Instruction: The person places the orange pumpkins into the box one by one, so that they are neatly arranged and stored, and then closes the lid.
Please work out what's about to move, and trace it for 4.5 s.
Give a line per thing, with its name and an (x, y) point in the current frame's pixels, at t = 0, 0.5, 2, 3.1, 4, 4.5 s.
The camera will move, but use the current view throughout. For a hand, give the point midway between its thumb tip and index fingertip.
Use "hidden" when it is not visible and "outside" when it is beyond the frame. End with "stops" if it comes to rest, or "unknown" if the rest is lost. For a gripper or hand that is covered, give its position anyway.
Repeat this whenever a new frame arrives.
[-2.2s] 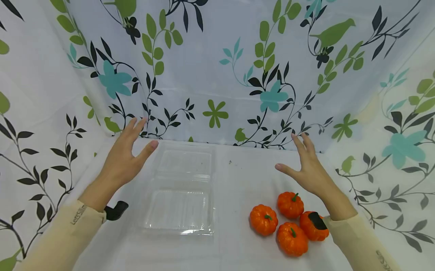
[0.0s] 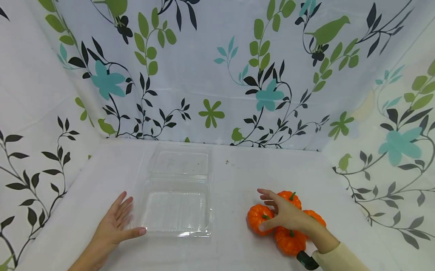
small orange pumpkin: (260, 219) (260, 219) (238, 215) (190, 197) (175, 197) (167, 201)
left hand: (131, 208) (135, 208) (138, 213) stops
right hand: (254, 205) (255, 213) (233, 213) (189, 194) (173, 195) (166, 198)

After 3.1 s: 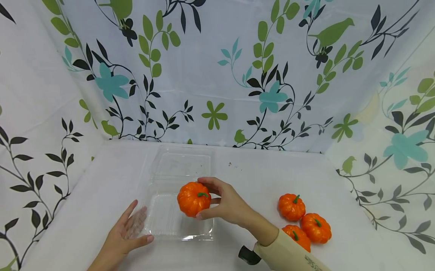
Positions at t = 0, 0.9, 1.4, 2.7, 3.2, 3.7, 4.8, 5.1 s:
small orange pumpkin: (194, 199) (179, 199) (171, 203) (171, 205) (170, 205) (167, 202) stops
right hand: (193, 196) (177, 197) (170, 200) (169, 204) (175, 203) (169, 202) (173, 197) (187, 193)

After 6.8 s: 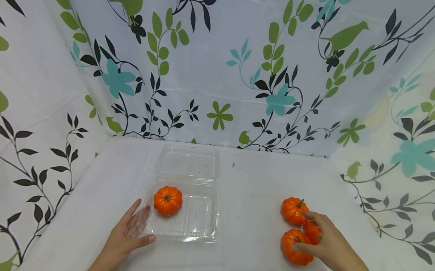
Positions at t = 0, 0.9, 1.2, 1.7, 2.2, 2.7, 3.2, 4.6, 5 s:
small orange pumpkin: (297, 247) (297, 246) (291, 245) (281, 239) (272, 234) (262, 223) (251, 220) (212, 214) (206, 209)
right hand: (292, 227) (288, 240) (284, 242) (272, 237) (264, 231) (257, 220) (246, 218) (212, 211) (207, 206)

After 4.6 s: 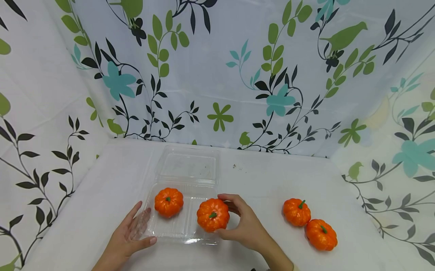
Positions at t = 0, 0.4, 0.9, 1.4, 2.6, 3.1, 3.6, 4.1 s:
small orange pumpkin: (213, 215) (207, 210) (205, 207) (201, 207) (197, 209) (197, 209) (198, 206) (198, 205)
right hand: (212, 212) (207, 207) (204, 204) (201, 204) (196, 207) (197, 207) (199, 203) (198, 203)

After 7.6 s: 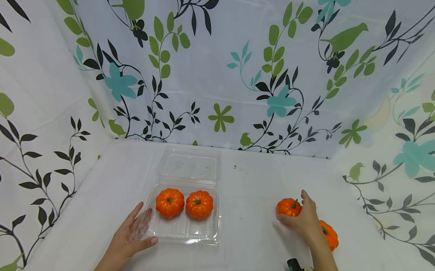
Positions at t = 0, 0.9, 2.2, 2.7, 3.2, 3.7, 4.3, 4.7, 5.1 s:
small orange pumpkin: (290, 210) (285, 211) (279, 209) (269, 208) (255, 206) (234, 207) (213, 212) (204, 212) (191, 215)
right hand: (287, 202) (281, 207) (275, 208) (267, 205) (253, 205) (232, 204) (215, 207) (207, 208) (196, 210)

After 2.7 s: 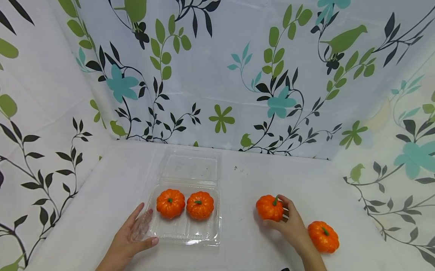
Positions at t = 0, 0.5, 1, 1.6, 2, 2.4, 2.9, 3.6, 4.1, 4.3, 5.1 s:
small orange pumpkin: (270, 209) (256, 207) (234, 207) (214, 213) (204, 213) (192, 215) (181, 222) (172, 226) (170, 226) (170, 226) (166, 226)
right hand: (267, 206) (253, 206) (233, 204) (216, 208) (208, 208) (196, 211) (185, 215) (175, 221) (173, 221) (173, 221) (166, 222)

